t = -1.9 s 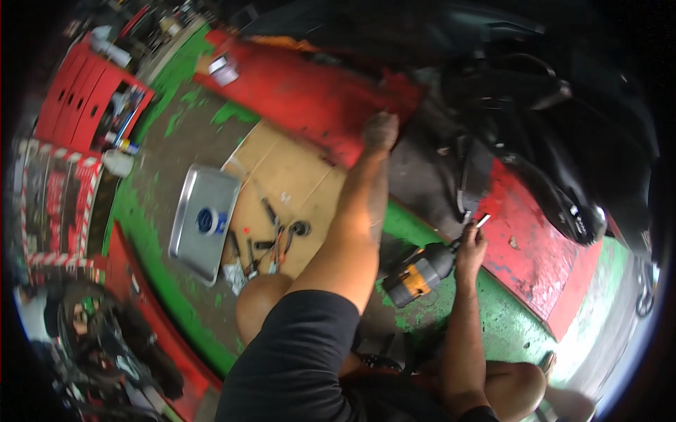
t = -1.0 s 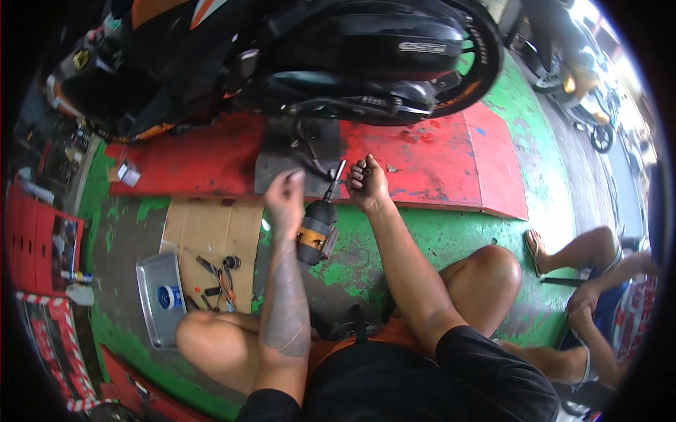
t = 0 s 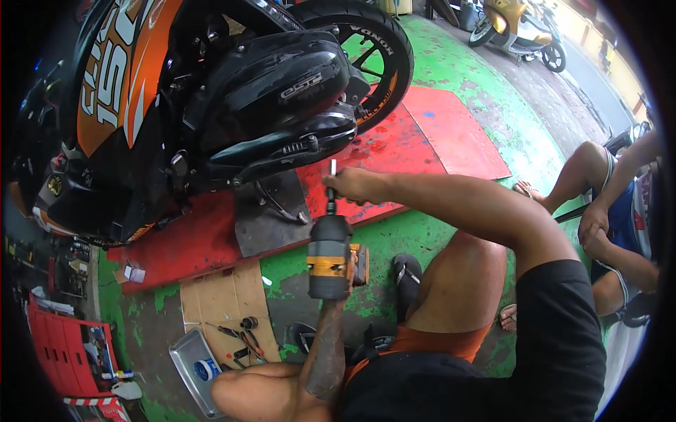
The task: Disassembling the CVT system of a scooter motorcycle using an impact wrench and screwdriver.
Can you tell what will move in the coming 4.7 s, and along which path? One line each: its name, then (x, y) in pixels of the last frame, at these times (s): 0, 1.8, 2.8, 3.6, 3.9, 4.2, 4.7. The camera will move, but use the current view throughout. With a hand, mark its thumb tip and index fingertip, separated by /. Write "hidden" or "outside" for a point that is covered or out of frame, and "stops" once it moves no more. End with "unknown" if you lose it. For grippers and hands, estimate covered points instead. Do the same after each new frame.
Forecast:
black and yellow cordless impact wrench: (333, 260) (386, 218) (349, 244) (356, 225) (358, 222) (358, 221) (362, 215)
steel socket with extension: (332, 181) (365, 152) (334, 179) (338, 159) (339, 160) (337, 162) (345, 160)
left hand: (330, 261)/(336, 252) (374, 215)/(378, 205) (344, 254)/(327, 224) (342, 226)/(332, 204) stops
right hand: (320, 180)/(335, 198) (370, 145)/(360, 165) (333, 187)/(347, 198) (343, 168)/(347, 177) (347, 165)/(346, 176) (342, 165)/(351, 176) (356, 150)/(348, 164)

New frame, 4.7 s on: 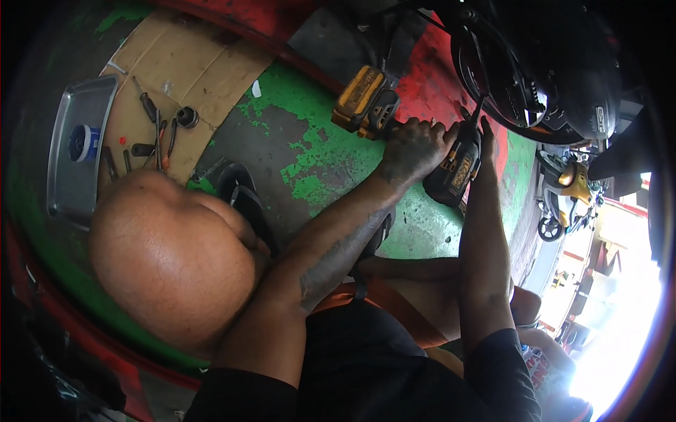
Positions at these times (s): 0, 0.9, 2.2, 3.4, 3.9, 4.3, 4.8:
black and yellow cordless impact wrench: (449, 158) (453, 128) (435, 147) (462, 138) (468, 137) (455, 129) (481, 169)
steel socket with extension: (477, 109) hidden (491, 78) (495, 72) (493, 66) (491, 63) (535, 79)
left hand: (441, 145)/(456, 125) (423, 126)/(422, 102) (445, 152)/(444, 122) (457, 143)/(459, 92) (461, 133)/(453, 112) (442, 118)/(453, 111) (477, 168)/(475, 141)
right hand: (488, 116)/(462, 107) (494, 100)/(490, 96) (488, 104)/(483, 101) (514, 98)/(486, 88) (507, 69)/(486, 64) (500, 73)/(481, 67) (542, 94)/(516, 88)

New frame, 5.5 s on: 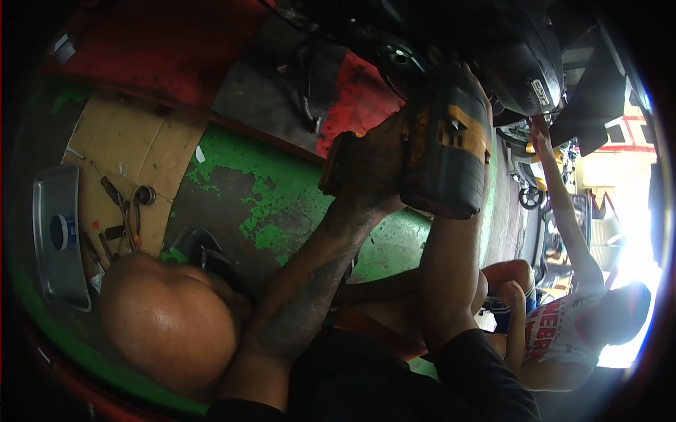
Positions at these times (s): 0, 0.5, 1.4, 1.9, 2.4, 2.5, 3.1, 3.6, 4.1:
black and yellow cordless impact wrench: (441, 146) (434, 148) (465, 185) (458, 181) (469, 188) (470, 187) (434, 210) (319, 225) (305, 224)
steel socket with extension: hidden hidden (490, 109) (485, 103) (486, 108) (485, 106) (476, 123) (348, 156) (334, 159)
left hand: (441, 170)/(432, 130) (433, 172)/(423, 140) (453, 194)/(452, 141) (452, 198)/(451, 153) (453, 193)/(456, 144) (456, 194)/(459, 144) (429, 216)/(418, 177) (303, 208)/(319, 213) (285, 225)/(288, 206)
right hand: (465, 78)/(457, 61) (468, 75)/(447, 64) (500, 126)/(481, 119) (491, 115)/(470, 115) (497, 120)/(485, 127) (497, 119)/(487, 127) (476, 125)/(453, 133) (343, 156)/(339, 173) (366, 172)/(368, 171)

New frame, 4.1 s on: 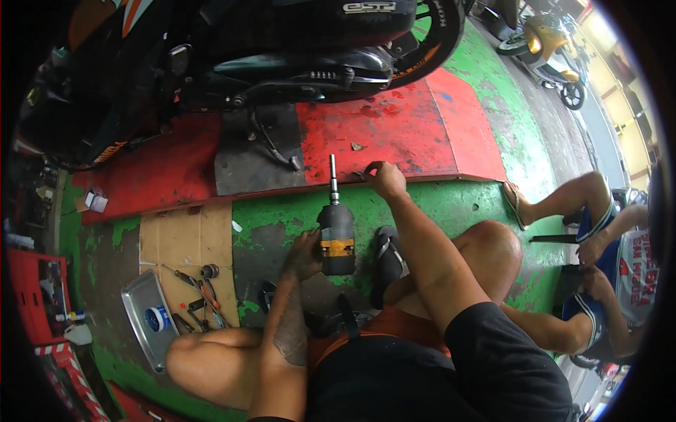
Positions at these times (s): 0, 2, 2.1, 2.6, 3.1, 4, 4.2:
black and yellow cordless impact wrench: (337, 242) (332, 252) (346, 250) (343, 277) (352, 263) (346, 251) (337, 255)
steel socket with extension: (333, 176) (315, 181) (327, 172) (333, 188) (348, 176) (292, 193) (225, 174)
bunch of steel bolts: (361, 175) hidden (158, 177) hidden hidden (164, 197) (164, 197)
left hand: (319, 250)/(316, 233) (166, 180)/(168, 182) (172, 172)/(171, 173) (169, 195)/(164, 194) (184, 175)/(170, 182) (280, 201)/(278, 193) (218, 187)/(218, 185)
right hand: (363, 172)/(367, 170) (317, 251)/(311, 243) (327, 240)/(325, 233) (314, 267)/(312, 259) (321, 247)/(321, 240) (324, 249)/(325, 240) (316, 241)/(304, 236)

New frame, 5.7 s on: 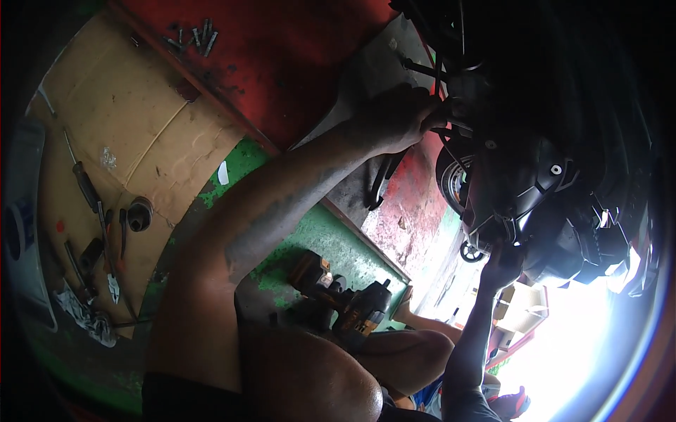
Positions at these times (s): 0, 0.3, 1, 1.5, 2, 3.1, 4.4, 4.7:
steel socket with extension: (446, 118) (449, 121) (455, 126) hidden hidden (268, 108) hidden hidden
left hand: (449, 125)/(448, 108) (449, 130)/(444, 116) (450, 128)/(445, 121) (451, 136)/(448, 127) (448, 130)/(445, 118) (267, 108)/(275, 90) (545, 133)/(524, 73) (545, 129)/(516, 77)
right hand: (497, 238)/(505, 247) (501, 237)/(506, 245) (496, 237)/(502, 251) (496, 236)/(502, 250) (496, 236)/(500, 243) (485, 276)/(482, 264) (481, 222)/(472, 202) (482, 223)/(474, 204)

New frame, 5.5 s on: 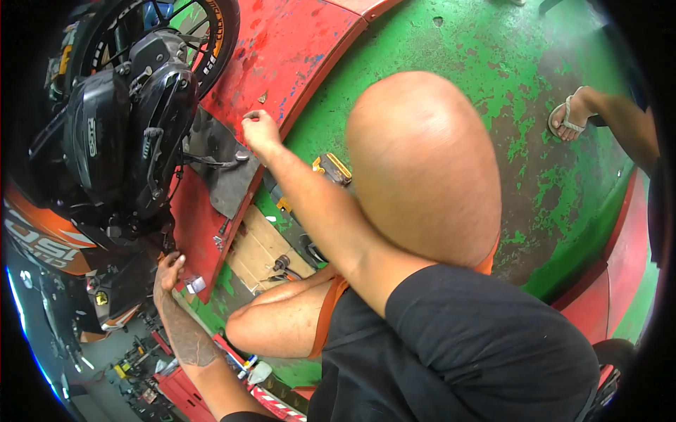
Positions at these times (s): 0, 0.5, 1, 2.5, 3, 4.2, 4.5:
left hand: (183, 245)/(181, 243) (122, 256)/(115, 243) (153, 268)/(141, 237) (192, 161)/(169, 157) (187, 158)/(178, 157) (195, 137)/(195, 130) (217, 276)/(212, 269)
right hand: (254, 110)/(255, 108) (207, 136)/(209, 122) (188, 96)/(202, 70) (239, 107)/(235, 105) (245, 111)/(241, 110) (213, 97)/(209, 105) (198, 63)/(194, 74)

